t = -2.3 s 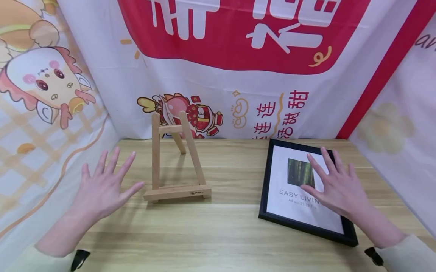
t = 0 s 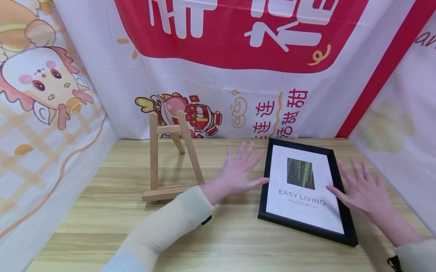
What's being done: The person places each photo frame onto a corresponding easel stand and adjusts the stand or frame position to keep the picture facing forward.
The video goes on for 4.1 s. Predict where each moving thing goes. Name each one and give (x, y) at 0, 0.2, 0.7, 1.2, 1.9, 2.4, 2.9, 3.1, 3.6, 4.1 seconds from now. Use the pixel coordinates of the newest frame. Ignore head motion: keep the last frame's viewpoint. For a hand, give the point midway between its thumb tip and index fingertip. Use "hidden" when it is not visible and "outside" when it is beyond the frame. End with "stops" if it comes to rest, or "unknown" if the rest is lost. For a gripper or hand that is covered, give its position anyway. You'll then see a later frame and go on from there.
black photo frame with bamboo print: (305, 187) (305, 187) (305, 187) (305, 187) (305, 188) (305, 188) (305, 186) (303, 183) (306, 167) (298, 156)
left hand: (263, 164) (268, 166) (268, 170) (265, 173) (265, 175) (265, 175) (264, 175) (263, 173) (261, 161) (251, 154)
right hand: (328, 173) (330, 176) (334, 181) (337, 188) (335, 192) (336, 192) (336, 189) (335, 186) (340, 169) (337, 161)

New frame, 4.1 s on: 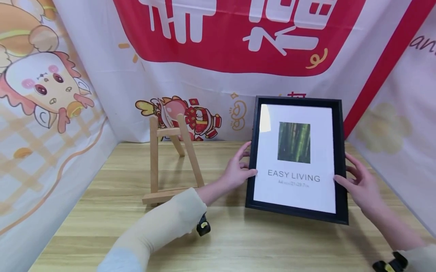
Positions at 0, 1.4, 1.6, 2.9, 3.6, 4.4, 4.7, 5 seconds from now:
black photo frame with bamboo print: (296, 157) (228, 135) (214, 134) (162, 126) (164, 133) (166, 135) stops
left hand: (251, 155) (181, 155) (168, 155) (121, 150) (122, 152) (125, 151) (126, 155) (131, 174)
right hand: (335, 162) (273, 142) (260, 139) (215, 133) (210, 142) (208, 142) (209, 149) (215, 167)

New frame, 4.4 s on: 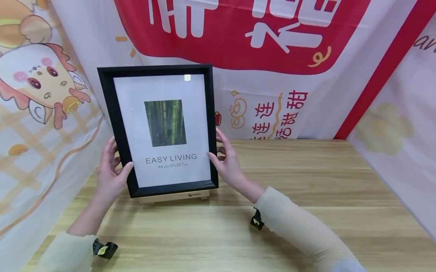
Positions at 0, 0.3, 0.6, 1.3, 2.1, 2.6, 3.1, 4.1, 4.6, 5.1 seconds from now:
black photo frame with bamboo print: (164, 133) (165, 133) (165, 134) (165, 134) (177, 134) (197, 131) (217, 129) (243, 127) stops
small wooden easel stand: (175, 196) (175, 196) (175, 196) (175, 198) (184, 197) (200, 193) (218, 191) (239, 188) stops
left hand: (122, 149) (123, 153) (128, 173) (133, 181) (144, 180) (162, 177) (180, 172) (202, 167) stops
right hand: (208, 140) (209, 149) (215, 167) (209, 175) (219, 174) (235, 172) (251, 170) (271, 171) stops

